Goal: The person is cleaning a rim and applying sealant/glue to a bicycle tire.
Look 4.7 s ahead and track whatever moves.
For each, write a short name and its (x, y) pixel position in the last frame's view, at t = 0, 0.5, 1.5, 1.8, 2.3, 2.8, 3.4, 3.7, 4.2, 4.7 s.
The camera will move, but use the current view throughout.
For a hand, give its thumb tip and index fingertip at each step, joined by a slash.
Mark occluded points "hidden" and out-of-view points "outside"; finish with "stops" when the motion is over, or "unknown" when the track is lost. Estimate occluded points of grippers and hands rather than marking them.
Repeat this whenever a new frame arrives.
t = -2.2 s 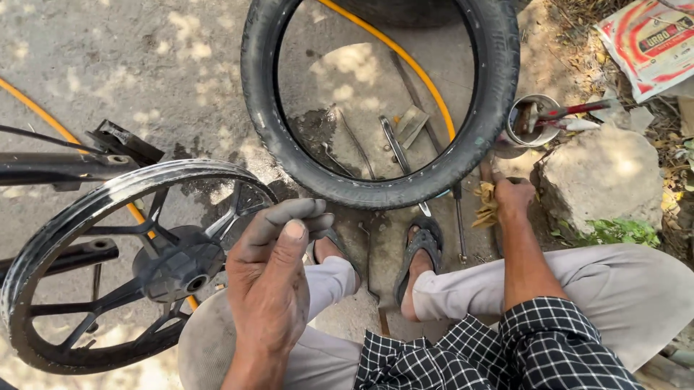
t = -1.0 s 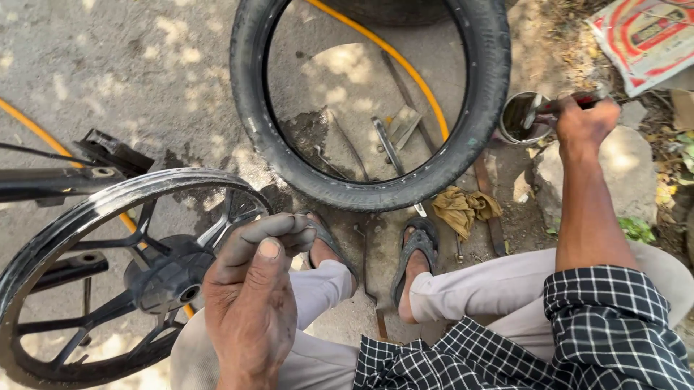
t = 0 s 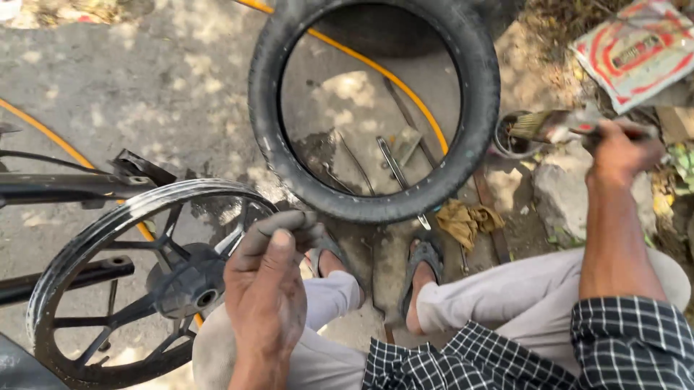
wide paintbrush with red handle: (575, 128) (498, 1) (483, 147) (423, 193) (429, 191) (430, 175) (356, 189) (341, 174) (372, 175) (307, 132)
left hand: (281, 235)/(293, 213) (276, 236)/(289, 217) (280, 235)/(297, 214) (277, 231)/(293, 210) (276, 232)/(292, 212) (251, 237)/(271, 218) (224, 241)/(240, 220) (220, 241)/(242, 225) (207, 240)/(234, 223) (206, 236)/(229, 221)
right hand: (607, 120)/(628, 125) (515, 12)/outside (494, 148)/(494, 147) (436, 201)/(435, 196) (442, 189)/(446, 185) (428, 185)/(428, 174) (365, 188)/(365, 180) (342, 174)/(345, 169) (370, 173)/(372, 167) (309, 125)/(310, 127)

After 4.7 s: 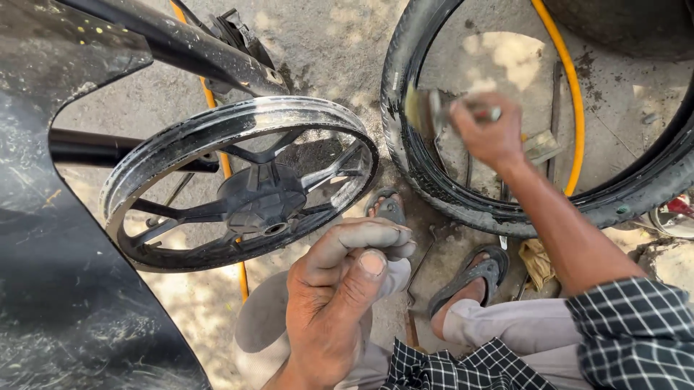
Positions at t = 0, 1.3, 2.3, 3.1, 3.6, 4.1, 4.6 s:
wide paintbrush with red handle: (447, 112) (514, 22) (578, 6) (450, 54) (473, 39) (426, 90) (478, 202)
left hand: (374, 258)/(394, 238) (389, 271)/(406, 250) (390, 263)/(405, 246) (392, 270)/(408, 246) (392, 262)/(408, 244) (396, 260)/(410, 239) (391, 254)/(409, 230)
right hand: (458, 108)/(455, 107) (508, 32)/(512, 27) (583, 4)/outside (445, 68)/(452, 47) (471, 54)/(469, 36) (431, 102)/(426, 90) (494, 217)/(473, 213)

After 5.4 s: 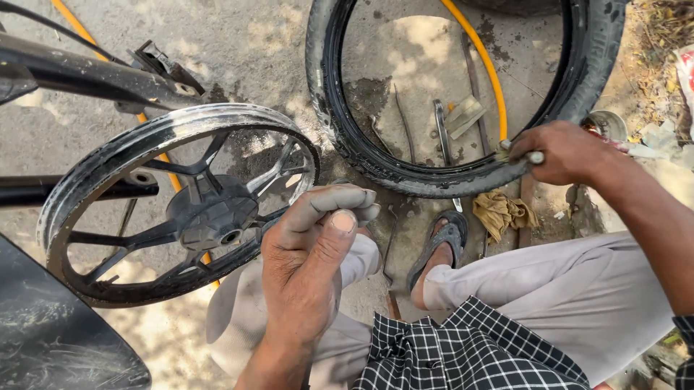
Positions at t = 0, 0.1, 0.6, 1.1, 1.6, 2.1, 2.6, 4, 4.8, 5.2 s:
wide paintbrush with red handle: (517, 155) (490, 177) (619, 142) (611, 122) stops
left hand: (346, 220)/(362, 198) (351, 222)/(363, 198) (364, 231)/(375, 206) (405, 223)/(415, 199) (338, 201)/(355, 186) (313, 185)/(335, 176) (313, 190)/(337, 180) (332, 196)/(352, 186) (354, 190)/(371, 179) (355, 187)/(373, 181)
right hand: (533, 166)/(510, 160) (505, 184)/(481, 178) (631, 160)/(625, 142) (675, 142)/(679, 130) (422, 170)/(427, 156) (407, 153)/(404, 145) (404, 153)/(409, 146) (514, 113)/(514, 107) (473, 160)/(476, 150) (472, 164)/(476, 150)

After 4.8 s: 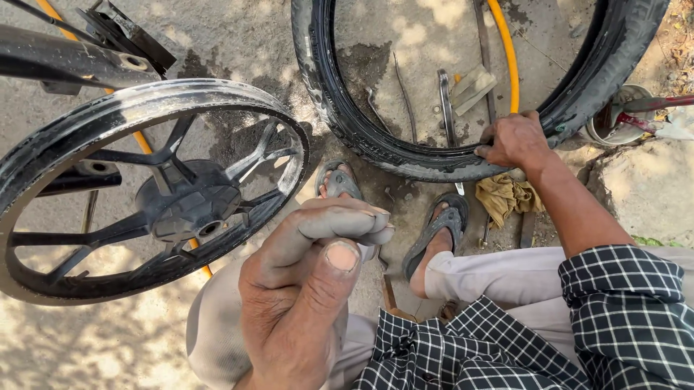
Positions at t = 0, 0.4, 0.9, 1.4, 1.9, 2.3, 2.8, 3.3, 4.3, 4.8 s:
left hand: (340, 249)/(364, 223) (341, 244)/(366, 225) (335, 247)/(360, 226) (339, 250)/(363, 226) (328, 249)/(357, 233) (325, 249)/(351, 228) (329, 256)/(356, 234) (232, 257)/(272, 235) (224, 228)/(275, 222) (217, 224)/(265, 218)
right hand: (483, 154)/(486, 142) (482, 158)/(487, 141) (489, 150)/(487, 142) (473, 161)/(482, 152) (491, 154)/(489, 140) (476, 160)/(482, 151) (463, 163)/(463, 154) (445, 188)/(429, 160) (324, 79)/(337, 34) (307, 37)/outside

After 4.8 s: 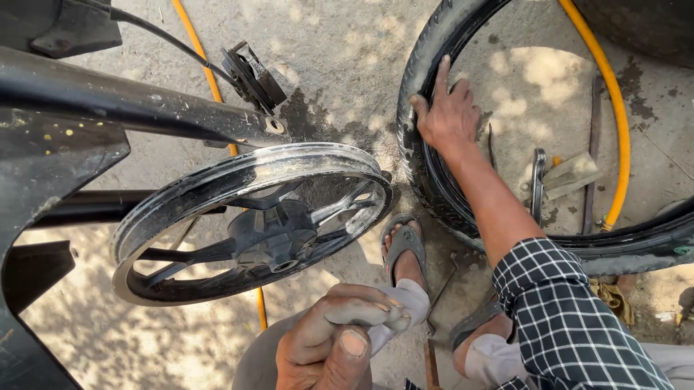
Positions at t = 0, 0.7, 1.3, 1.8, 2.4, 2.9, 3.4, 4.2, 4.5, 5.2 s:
left hand: (346, 326)/(376, 317) (348, 313)/(379, 305) (347, 309)/(380, 307) (348, 319)/(375, 310) (351, 313)/(371, 308) (354, 326)/(358, 311) (360, 329)/(361, 312) (343, 326)/(357, 318) (349, 333)/(360, 326) (366, 355)/(390, 341)
right hand: (409, 102)/(443, 63) (413, 132)/(442, 94) (414, 177)/(439, 142) (420, 90)/(465, 53) (453, 59)/(498, 9) (589, 32)/outside (576, 23)/(583, 4) (612, 28)/(597, 42) outside outside

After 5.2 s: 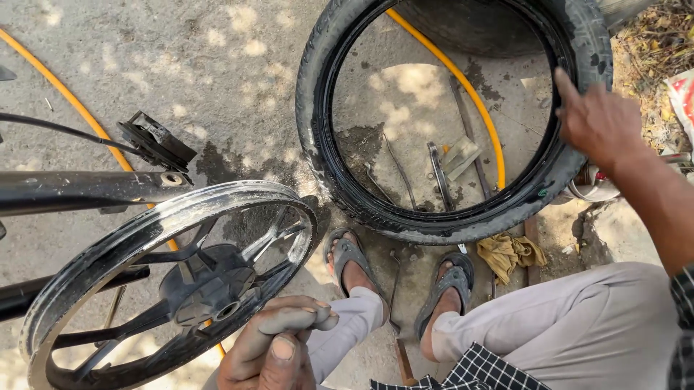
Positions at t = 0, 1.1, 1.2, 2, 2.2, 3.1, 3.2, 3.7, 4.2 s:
black rubber tire: (453, 103) (453, 103) (447, 106) (449, 93) (443, 66) (493, 95) (497, 120) (546, 205) (507, 202)
left hand: (280, 335)/(307, 318) (330, 354)/(351, 330) (328, 364)/(348, 336) (377, 328)/(389, 309) (359, 327)/(372, 306) (338, 344)/(332, 306) (361, 352)/(321, 296) (449, 324)/(431, 254) (444, 360)/(447, 296)
right hand: (557, 109)/(560, 70) (461, 204)/(465, 196) (556, 162)/(604, 155) (567, 193)/(588, 141) (540, 141)/(625, 70) (614, 234)/(656, 104) (645, 265)/(688, 154) outside (623, 329)/(646, 289)

